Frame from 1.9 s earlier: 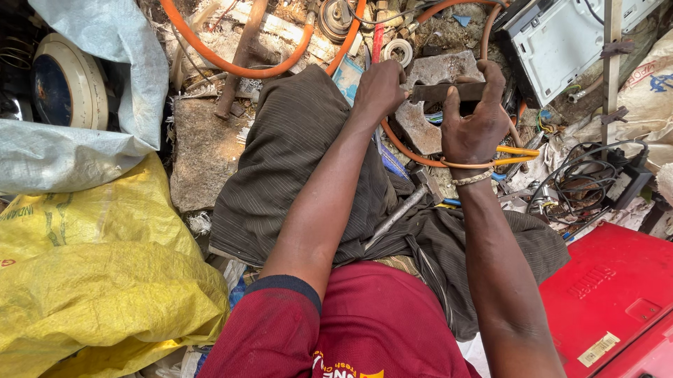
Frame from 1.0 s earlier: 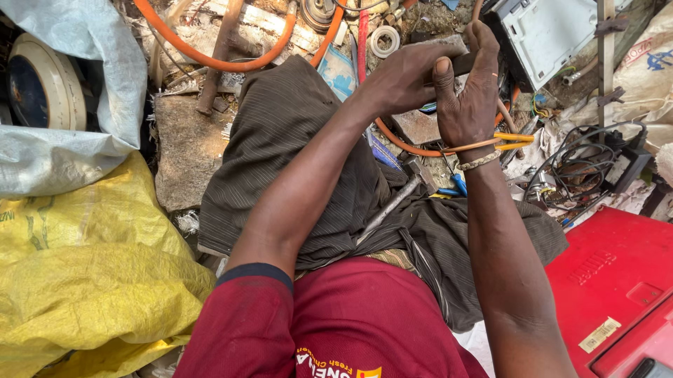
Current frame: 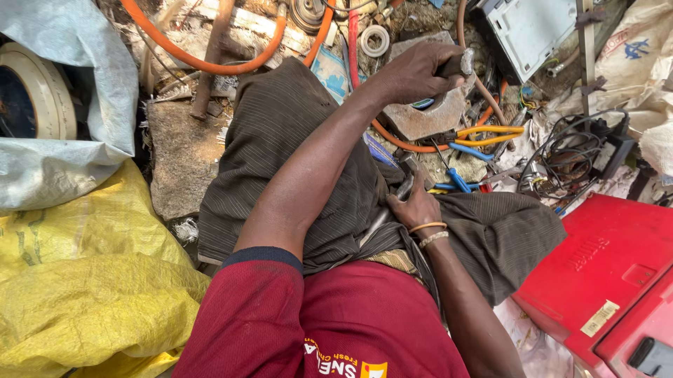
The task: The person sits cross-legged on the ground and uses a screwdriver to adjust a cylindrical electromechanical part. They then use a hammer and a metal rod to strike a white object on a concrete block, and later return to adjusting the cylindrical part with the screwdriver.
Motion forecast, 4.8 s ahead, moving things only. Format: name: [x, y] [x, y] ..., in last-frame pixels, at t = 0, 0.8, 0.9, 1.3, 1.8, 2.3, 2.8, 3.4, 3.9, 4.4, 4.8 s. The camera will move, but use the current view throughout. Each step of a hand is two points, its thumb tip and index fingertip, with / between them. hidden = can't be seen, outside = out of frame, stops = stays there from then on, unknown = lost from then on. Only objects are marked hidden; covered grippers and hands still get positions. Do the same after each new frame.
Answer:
steel hammer: [397, 196] [451, 200] [443, 197] [426, 198] [509, 173] [432, 196] [417, 199] [420, 205] [421, 206] [440, 197] [530, 160]
flat metal chisel bar: [452, 66] [458, 73] [461, 83] [444, 86] [453, 83] [361, 84] [352, 84] [447, 128] [447, 129] [447, 116] [454, 111]
left hand: [466, 81]/[440, 75] [468, 82]/[453, 80] [472, 79]/[461, 86] [488, 80]/[471, 88] [477, 75]/[467, 77] [410, 103]/[392, 82] [381, 108]/[365, 85] [476, 130]/[460, 139] [486, 134]/[470, 136] [479, 117]/[466, 124] [479, 114]/[469, 114]
right hand: [386, 197]/[420, 169] [465, 221]/[477, 212] [473, 227]/[478, 217] [442, 211]/[424, 201] [494, 201]/[513, 178] [423, 205]/[423, 190] [405, 197]/[405, 194] [411, 200]/[409, 195] [415, 204]/[414, 198] [432, 207]/[434, 200] [509, 189]/[563, 166]

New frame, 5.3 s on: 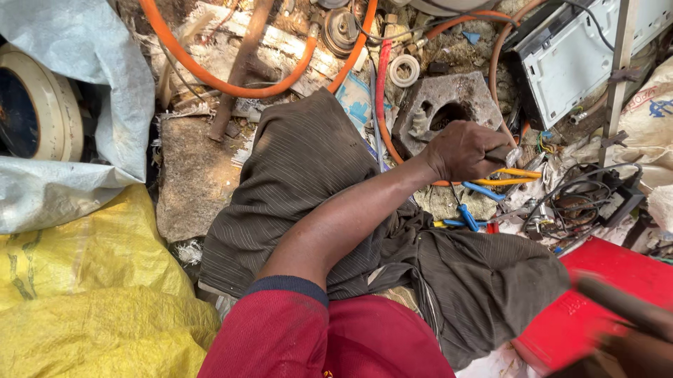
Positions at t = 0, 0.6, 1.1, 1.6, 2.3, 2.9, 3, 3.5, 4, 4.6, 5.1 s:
steel hammer: [626, 305] [593, 277] [605, 285] [650, 318] [598, 300] [461, 248] [441, 243] [447, 279] stops
flat metal chisel bar: [473, 145] [474, 141] [472, 141] [476, 143] [472, 145] [404, 78] [373, 83] [375, 98] stops
left hand: [504, 156]/[492, 155] [507, 160]/[494, 149] [504, 154]/[493, 152] [504, 148]/[494, 150] [497, 153]/[486, 152] [425, 68]/[421, 70] [395, 70]/[388, 66] [406, 118]/[402, 110] [401, 99]/[408, 88] [409, 154]/[417, 136] unknown
right hand: [612, 290]/[660, 284] [570, 259]/[589, 252] [573, 267]/[591, 268] [649, 294]/[659, 304] [580, 261]/[588, 274] [413, 242]/[416, 242] [392, 233]/[394, 240] [549, 311]/[556, 319] [498, 322]/[506, 328] [472, 304]/[487, 305] [500, 258]/[520, 260]

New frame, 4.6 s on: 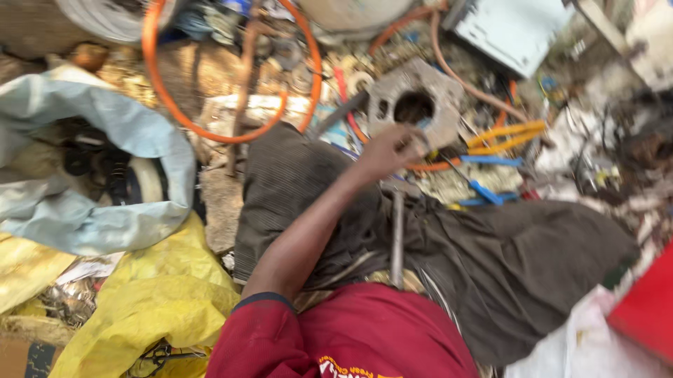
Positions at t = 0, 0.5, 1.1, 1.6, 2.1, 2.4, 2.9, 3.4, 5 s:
smartphone in flip case: hidden hidden outside [473, 210] [521, 198] [521, 201] [516, 197] [517, 191] hidden
right hand: [568, 306]/[595, 305] [580, 239]/[616, 236] [633, 295]/outside [524, 213]/[488, 193] [592, 229]/[572, 194] [593, 232]/[577, 200] [592, 226]/[572, 195] [516, 235]/[565, 185] unknown

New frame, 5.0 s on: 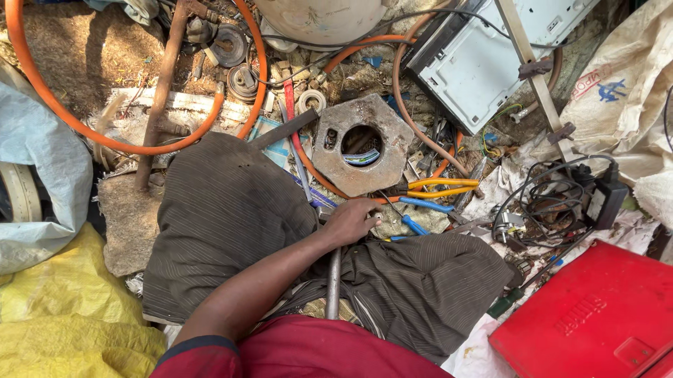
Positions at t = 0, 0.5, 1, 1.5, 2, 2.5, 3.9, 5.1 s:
steel hammer: [334, 273] [334, 273] [334, 273] [334, 273] [334, 273] [334, 273] [334, 273] [362, 255]
metal punch rod with flattened shiny head: [470, 187] [470, 187] [470, 187] [470, 187] [470, 187] [482, 172] [392, 135] [376, 91]
small cylindrical metal part: [376, 216] [395, 192] [373, 197] [378, 171] [349, 174] [353, 171] hidden hidden
left hand: [379, 222]/[381, 208] [396, 204]/[400, 184] [357, 182]/[362, 177] [307, 77]/[307, 79] [292, 80]/[288, 79] [341, 173]/[353, 162] [399, 133]/[416, 117] [401, 108]/[405, 78]

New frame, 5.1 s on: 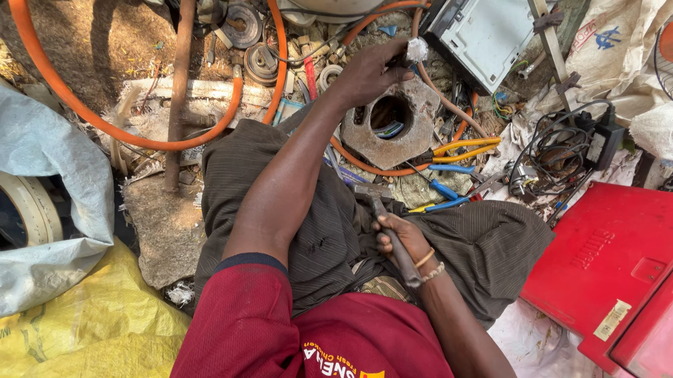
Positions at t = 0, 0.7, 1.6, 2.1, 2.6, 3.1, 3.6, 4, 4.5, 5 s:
steel hammer: [389, 229] [477, 89] [599, 101] [521, 145] [530, 155] [429, 190] [407, 197] [408, 196] [409, 197] [419, 189]
metal punch rod with flattened shiny head: [406, 57] [414, 57] [418, 67] [399, 59] [405, 54] [378, 77] [371, 73] [394, 34] [393, 43] [408, 75]
left hand: [411, 78]/[412, 47] [419, 81]/[423, 61] [417, 85]/[421, 64] [403, 76]/[401, 68] [414, 74]/[409, 58] [386, 97]/[382, 71] [378, 92]/[375, 59] [404, 50]/[405, 31] [405, 58]/[406, 28] [411, 85]/[423, 63]
right hand: [383, 220]/[377, 218] [458, 131]/[498, 87] [493, 124]/[528, 107] [478, 186]/[489, 165] [484, 192]/[498, 169] [417, 204]/[412, 191] [395, 208]/[390, 199] [396, 209]/[391, 199] [397, 209]/[391, 199] [410, 199]/[407, 194]

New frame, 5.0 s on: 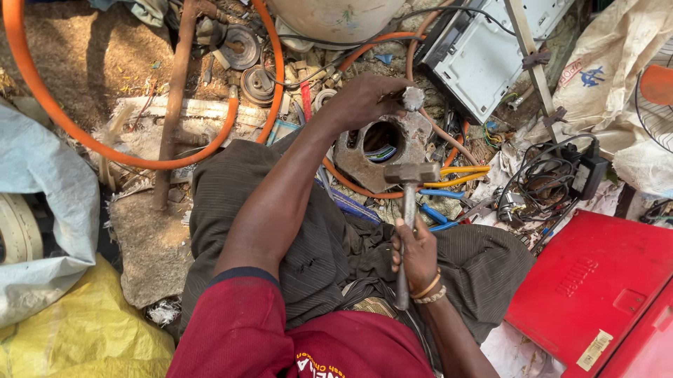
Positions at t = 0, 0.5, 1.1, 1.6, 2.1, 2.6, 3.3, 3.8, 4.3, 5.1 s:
steel hammer: [409, 213] [474, 144] [470, 139] [584, 191] [601, 220] [624, 208] [459, 132] [450, 132] [522, 141] [397, 216]
metal punch rod with flattened shiny head: [402, 101] [411, 96] [414, 92] [414, 94] [414, 92] [413, 92] [410, 91] [408, 90] [414, 90] [377, 84]
left hand: [404, 110]/[417, 90] [412, 109]/[423, 89] [412, 105]/[421, 88] [411, 104]/[418, 91] [408, 109]/[416, 87] [411, 110]/[418, 87] [413, 104]/[421, 88] [412, 106]/[420, 89] [413, 107]/[416, 86] [387, 108]/[380, 83]
right hand: [400, 221]/[397, 215] [454, 173]/[464, 156] [458, 167]/[468, 160] [502, 164]/[524, 148] [571, 174]/[557, 172] [635, 187]/[651, 188] [429, 168]/[440, 175] [429, 161]/[441, 167] [469, 145]/[504, 125] [384, 234]/[386, 236]

